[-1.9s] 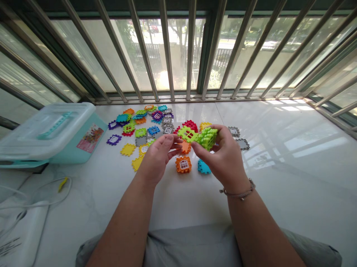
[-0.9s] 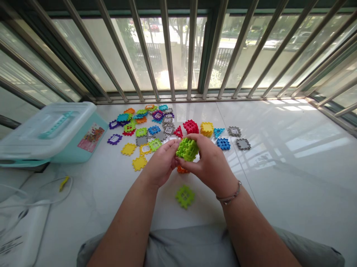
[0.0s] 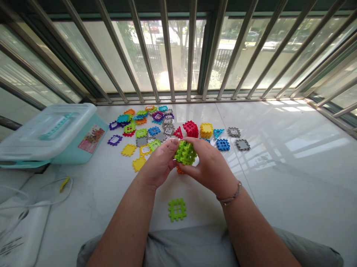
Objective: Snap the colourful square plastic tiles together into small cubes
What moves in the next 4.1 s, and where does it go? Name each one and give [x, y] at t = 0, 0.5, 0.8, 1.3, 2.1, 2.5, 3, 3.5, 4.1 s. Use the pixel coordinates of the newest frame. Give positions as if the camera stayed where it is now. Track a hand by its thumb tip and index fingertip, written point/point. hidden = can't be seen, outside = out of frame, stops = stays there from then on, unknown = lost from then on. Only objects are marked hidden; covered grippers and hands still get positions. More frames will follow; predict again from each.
stack of lime green square tiles: [186, 153] [182, 161] [177, 154] [160, 141] [158, 140] [159, 141] [173, 149] [175, 152] [177, 155]
lime green square window tile: [177, 210] [177, 210] [177, 210] [172, 210] [161, 219] [183, 151] [181, 151] hidden hidden
left hand: [180, 139]/[184, 146] [185, 150]/[189, 154] [183, 147]/[186, 145] [162, 130]/[160, 130] [159, 129]/[158, 128] [162, 131]/[162, 129] [183, 143]/[180, 140] [181, 143]/[183, 142] [185, 148]/[186, 145]
right hand: [179, 162]/[179, 142] [173, 169]/[171, 150] [171, 171]/[174, 141] [174, 232]/[174, 206] [168, 221]/[171, 213] [181, 162]/[189, 159] [182, 157]/[179, 149] [175, 161]/[178, 148] [174, 166]/[173, 146]

